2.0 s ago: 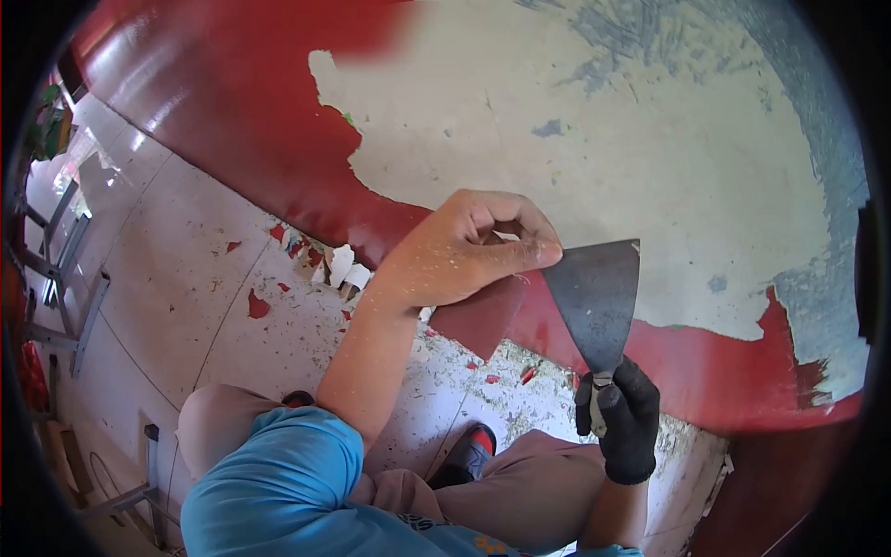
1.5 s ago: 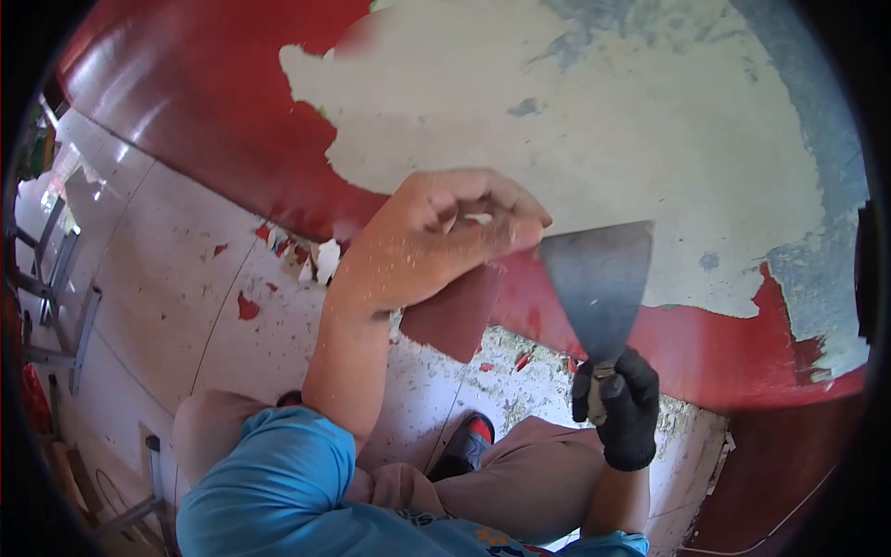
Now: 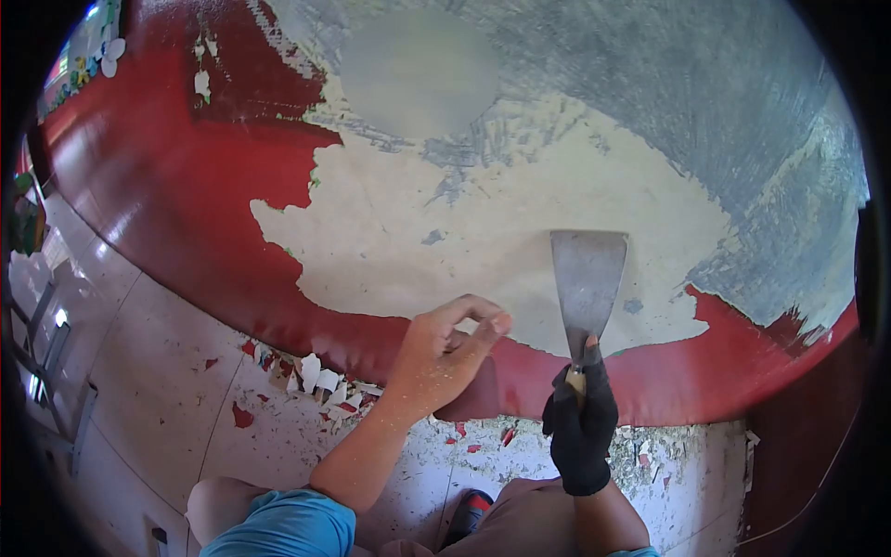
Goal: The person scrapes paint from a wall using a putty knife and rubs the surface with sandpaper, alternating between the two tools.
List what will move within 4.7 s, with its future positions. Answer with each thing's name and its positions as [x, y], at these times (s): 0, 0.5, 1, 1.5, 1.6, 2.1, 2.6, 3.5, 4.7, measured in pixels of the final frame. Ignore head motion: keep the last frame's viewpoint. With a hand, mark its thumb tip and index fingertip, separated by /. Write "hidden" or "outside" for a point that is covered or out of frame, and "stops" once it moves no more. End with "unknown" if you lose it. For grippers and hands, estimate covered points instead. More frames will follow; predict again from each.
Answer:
metal putty knife: [586, 297] [610, 216] [559, 200] [480, 182] [492, 200] [442, 168] [404, 177] [398, 167] [401, 201]
reddish-brown sandpaper: [471, 393] [546, 326] [529, 327] [466, 300] [476, 324] [444, 289] [417, 295] [418, 282] [425, 311]
left hand: [499, 314]/[500, 317] [597, 214]/[569, 258] [550, 207]/[551, 242] [448, 176]/[469, 235] [459, 186]/[476, 249] [413, 170]/[440, 224] [369, 172]/[421, 189] [377, 173]/[409, 217] [372, 199]/[416, 232]
right hand: [566, 391]/[589, 338] [567, 336]/[586, 280] [558, 343]/[568, 258] [519, 342]/[495, 242] [513, 354]/[498, 249] [483, 314]/[463, 229] [403, 309]/[427, 217] [418, 314]/[430, 214] [427, 310]/[419, 226]

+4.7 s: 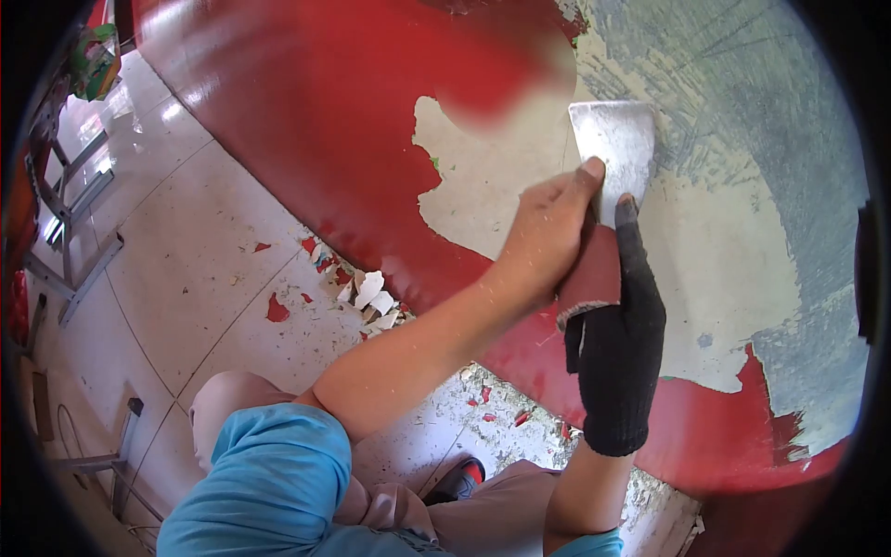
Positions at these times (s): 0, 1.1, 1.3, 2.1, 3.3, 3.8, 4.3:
metal putty knife: [617, 170] [599, 169] [599, 162] [598, 168] [597, 151] stops
reddish-brown sandpaper: [592, 273] [557, 262] [550, 247] [567, 265] [571, 248] [567, 233] [569, 242]
left hand: [588, 154]/[608, 200] [578, 150]/[579, 203] [578, 136]/[585, 190] [573, 146]/[577, 203] [564, 131]/[577, 161] [563, 129]/[575, 183] [569, 123]/[586, 159]
right hand: [606, 272]/[625, 198] [545, 285]/[590, 220] [555, 275]/[605, 200] [559, 284]/[603, 216] [576, 255]/[585, 196] [568, 259]/[572, 224] [591, 232]/[613, 183]

